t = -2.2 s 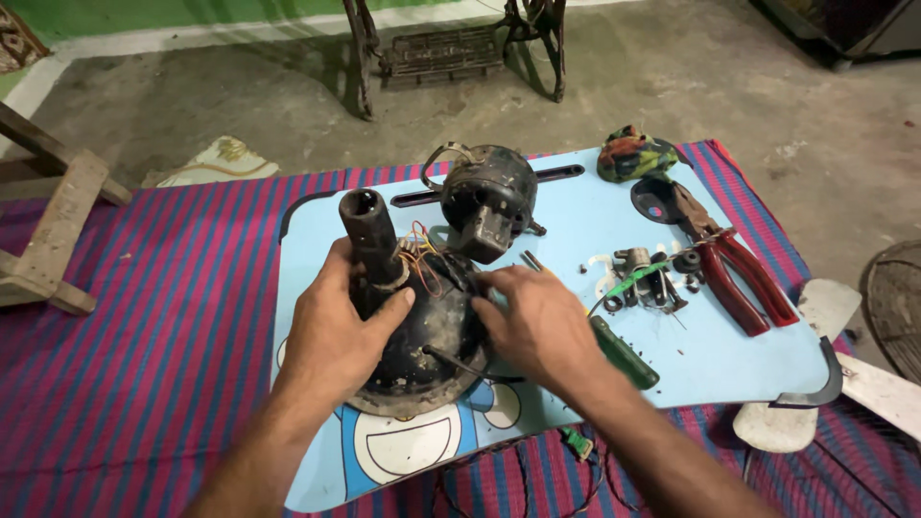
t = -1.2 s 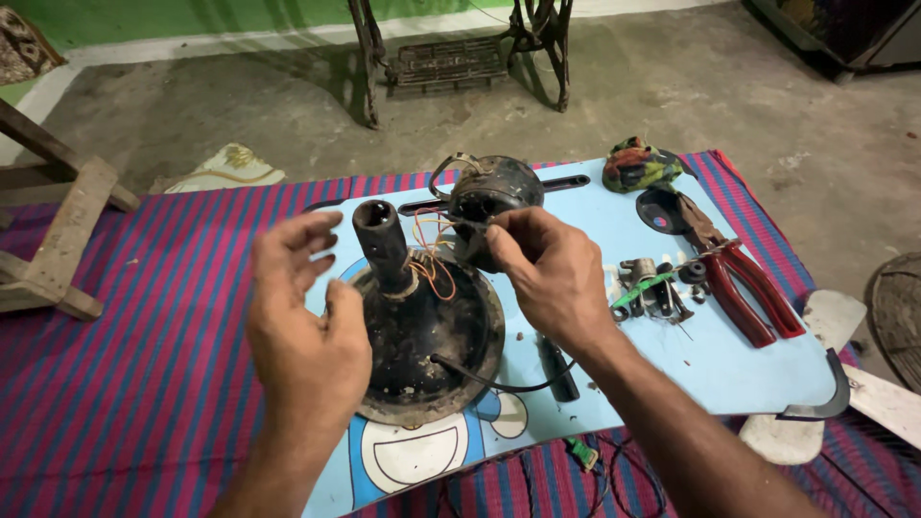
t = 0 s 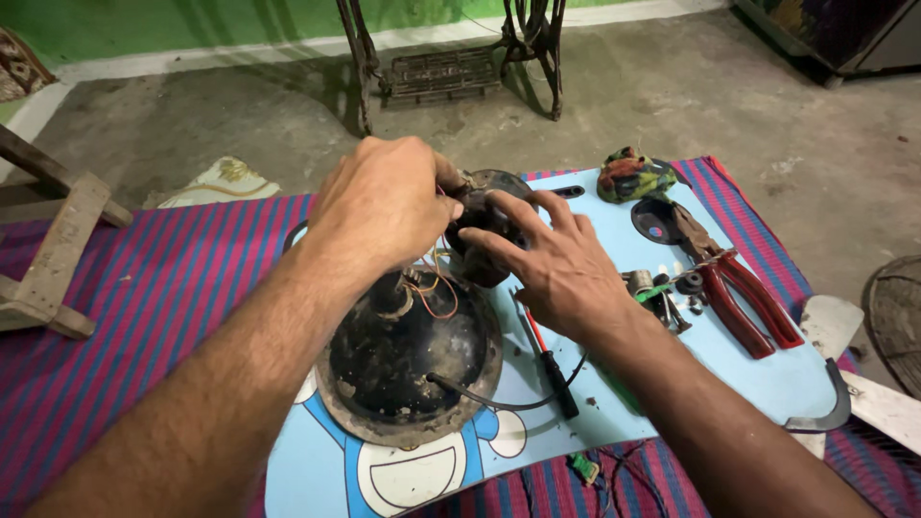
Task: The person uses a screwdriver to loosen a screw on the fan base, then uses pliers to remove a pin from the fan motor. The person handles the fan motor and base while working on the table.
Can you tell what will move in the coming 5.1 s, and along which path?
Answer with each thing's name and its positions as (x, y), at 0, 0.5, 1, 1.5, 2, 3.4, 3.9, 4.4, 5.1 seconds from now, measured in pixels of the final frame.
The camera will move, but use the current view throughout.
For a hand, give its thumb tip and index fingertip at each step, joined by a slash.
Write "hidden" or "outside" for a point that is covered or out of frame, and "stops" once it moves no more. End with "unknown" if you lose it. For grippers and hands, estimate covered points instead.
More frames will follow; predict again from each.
black fan motor: (492, 219) (481, 219) (482, 224) (494, 232) (490, 233) (488, 201) (489, 224) (522, 208) (533, 276)
red and yellow wires: (436, 273) (433, 274) (434, 279) (436, 279) (435, 281) hidden (426, 260) (414, 228) (436, 223)
left hand: (455, 210)/(456, 180) (448, 198)/(448, 172) (430, 201)/(437, 188) (432, 222)/(447, 202) (426, 232)/(434, 212) (521, 282)/(523, 249) (513, 344)/(499, 308) (511, 339)/(475, 288) (529, 327)/(473, 275)
right hand: (525, 296)/(468, 235) (493, 270)/(462, 239) (501, 274)/(476, 248) (546, 270)/(499, 242) (520, 286)/(487, 243) (503, 273)/(501, 197) (493, 288)/(496, 219) (524, 241)/(568, 199) (571, 300)/(589, 274)

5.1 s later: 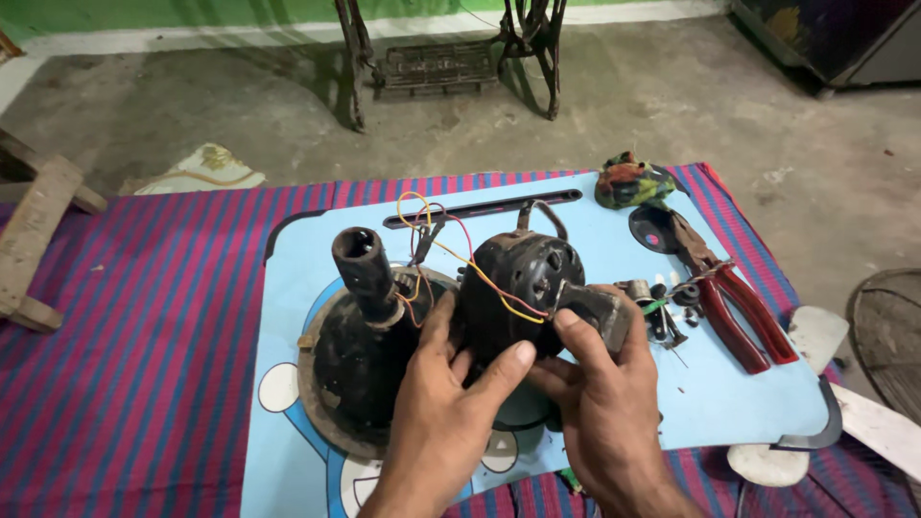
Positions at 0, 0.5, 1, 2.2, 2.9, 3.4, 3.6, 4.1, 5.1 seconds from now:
black fan motor: (530, 291) (539, 311) (535, 318) (535, 320) (540, 308) (538, 302) (534, 299) (530, 294) (535, 289)
red and yellow wires: (432, 233) (450, 243) (452, 250) (430, 247) (430, 240) (423, 237) (418, 235) stops
left hand: (525, 345)/(468, 286) (558, 377)/(465, 257) (559, 385)/(476, 259) (504, 329)/(512, 295) (500, 290)/(517, 297) (506, 294)/(520, 299) (506, 294)/(518, 304) (499, 291)/(516, 302) (489, 286)/(519, 327)
right hand: (568, 316)/(586, 289) (576, 349)/(601, 304) (583, 381)/(603, 310) (555, 404)/(614, 304) (549, 373)/(573, 272) (561, 337)/(568, 258) (564, 323)/(564, 252) (553, 311)/(564, 232) (549, 345)/(575, 236)

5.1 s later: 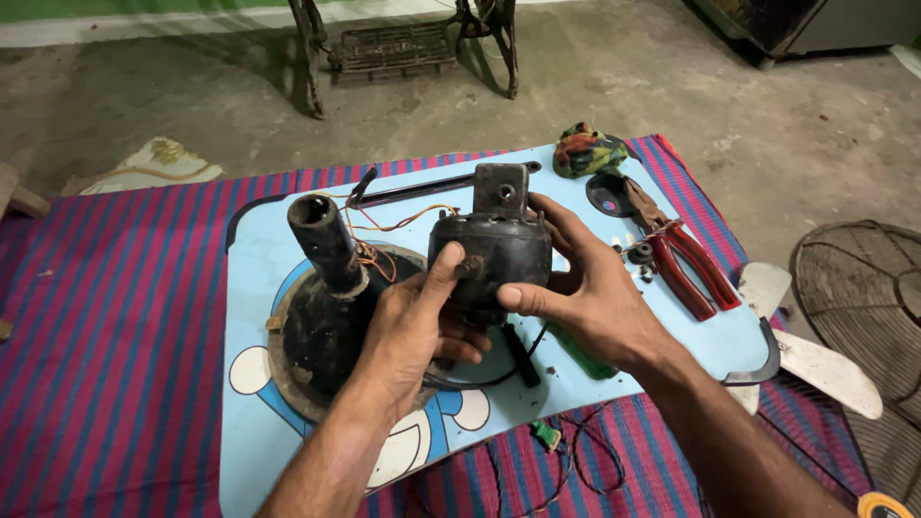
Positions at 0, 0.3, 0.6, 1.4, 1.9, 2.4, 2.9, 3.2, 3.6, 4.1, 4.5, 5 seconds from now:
black fan motor: (491, 253) (491, 255) (495, 256) (493, 258) (479, 270) (481, 273) (480, 268) (486, 271) (483, 277) (483, 282) stops
yellow screwdriver with green handle: (581, 354) (581, 354) (581, 354) (581, 354) (581, 354) (581, 354) (581, 354) (581, 354) (581, 354) (581, 354) (581, 354) (574, 325)
left hand: (445, 252)/(479, 293) (442, 250)/(482, 294) (435, 247)/(485, 293) (434, 249)/(481, 292) (428, 252)/(472, 261) (460, 286)/(474, 267) (460, 280)/(467, 259) (460, 286)/(474, 266) (442, 282)/(463, 265) stops
right hand: (504, 303)/(527, 201) (497, 298)/(528, 202) (492, 293)/(531, 202) (497, 319)/(533, 197) (488, 352)/(527, 207) (496, 364)/(529, 219) (490, 348)/(538, 231) (482, 351)/(532, 213) (463, 356)/(531, 222) (462, 360)/(531, 225) (463, 377)/(538, 231) (573, 352)/(590, 322)

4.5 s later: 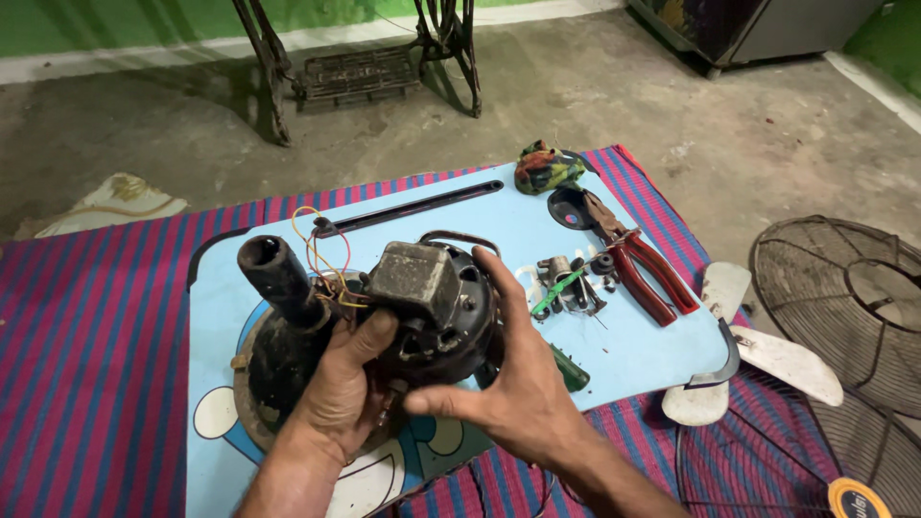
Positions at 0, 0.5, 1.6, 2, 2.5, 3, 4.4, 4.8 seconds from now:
yellow screwdriver with green handle: (566, 368) (530, 343) (641, 355) (624, 351) (628, 348) (636, 347) (637, 352) (646, 344)
left hand: (383, 315)/(409, 286) (385, 310)/(411, 293) (373, 301)/(416, 307) (374, 303)/(416, 314) (378, 306)/(420, 328) (399, 326)/(423, 295) (405, 318)/(422, 298) (415, 326)/(424, 287)
right hand: (412, 409)/(483, 254) (531, 369)/(547, 338) (685, 372)/(678, 342) (660, 362)/(662, 333) (670, 365)/(675, 329) (656, 368)/(648, 318) (650, 376)/(651, 319) (673, 355)/(647, 338)

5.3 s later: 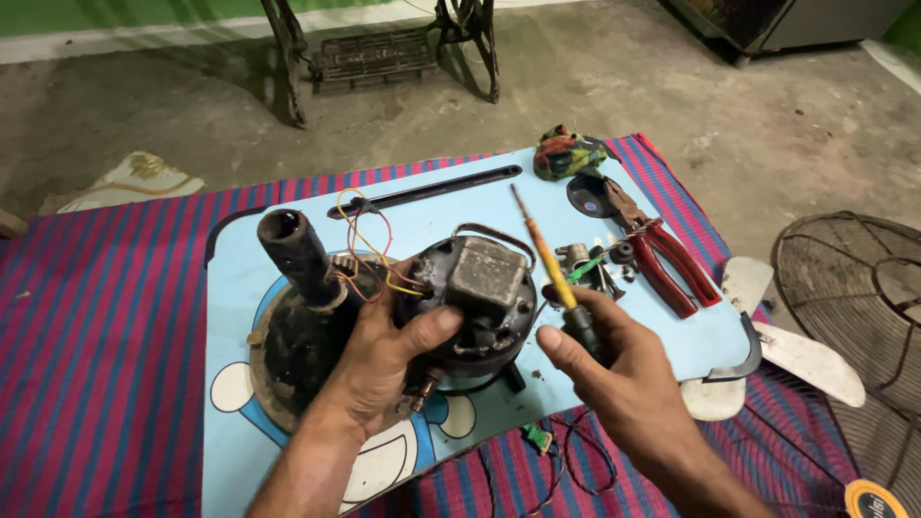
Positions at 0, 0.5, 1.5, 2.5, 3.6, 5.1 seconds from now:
black fan motor: (472, 301) (459, 291) (457, 288) (458, 290) (478, 255) (485, 231)
yellow screwdriver with green handle: (571, 307) (613, 300) (587, 297) (576, 287) (584, 289) (584, 289)
left hand: (451, 317)/(439, 262) (437, 305)/(443, 264) (434, 302)/(439, 264) (435, 299)/(440, 267) (479, 284)/(439, 235) (489, 275)/(454, 195)
right hand: (545, 337)/(555, 302) (608, 320)/(629, 287) (593, 326)/(599, 288) (575, 316)/(594, 277) (488, 332)/(495, 214) (489, 289)/(516, 209)

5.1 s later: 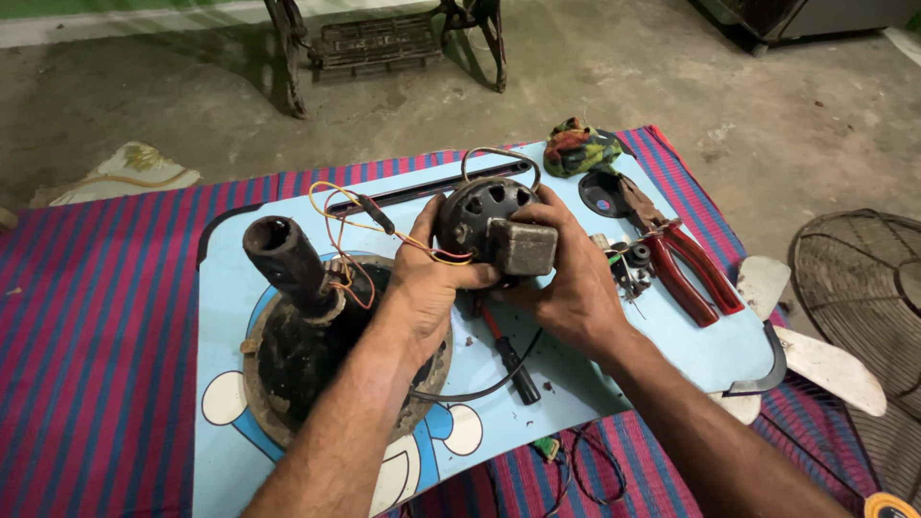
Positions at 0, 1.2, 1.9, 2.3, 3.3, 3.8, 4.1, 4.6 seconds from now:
black fan motor: (494, 233) (507, 239) (579, 225) (579, 225) (579, 225) (579, 225) (579, 225) (534, 231)
red-handled pliers: (671, 246) (671, 246) (671, 246) (673, 242) (736, 288) (732, 268) (686, 255) (622, 274)
red and yellow wires: (363, 216) (360, 229) (367, 222) (362, 218) (365, 222) (379, 224) stops
left hand: (497, 279)/(460, 193) (491, 294)/(437, 241) (474, 261)/(465, 223) (479, 240)/(471, 222) (478, 241)/(472, 225) (531, 222)/(511, 195) (614, 234)/(583, 217) (625, 246)/(613, 230)
right hand: (497, 293)/(527, 210) (527, 302)/(540, 213) (694, 286)/(738, 241) (686, 309)/(714, 272) (826, 317)/(849, 322) (864, 297)/(822, 332) (817, 295)/(753, 326) (739, 331)/(689, 344)

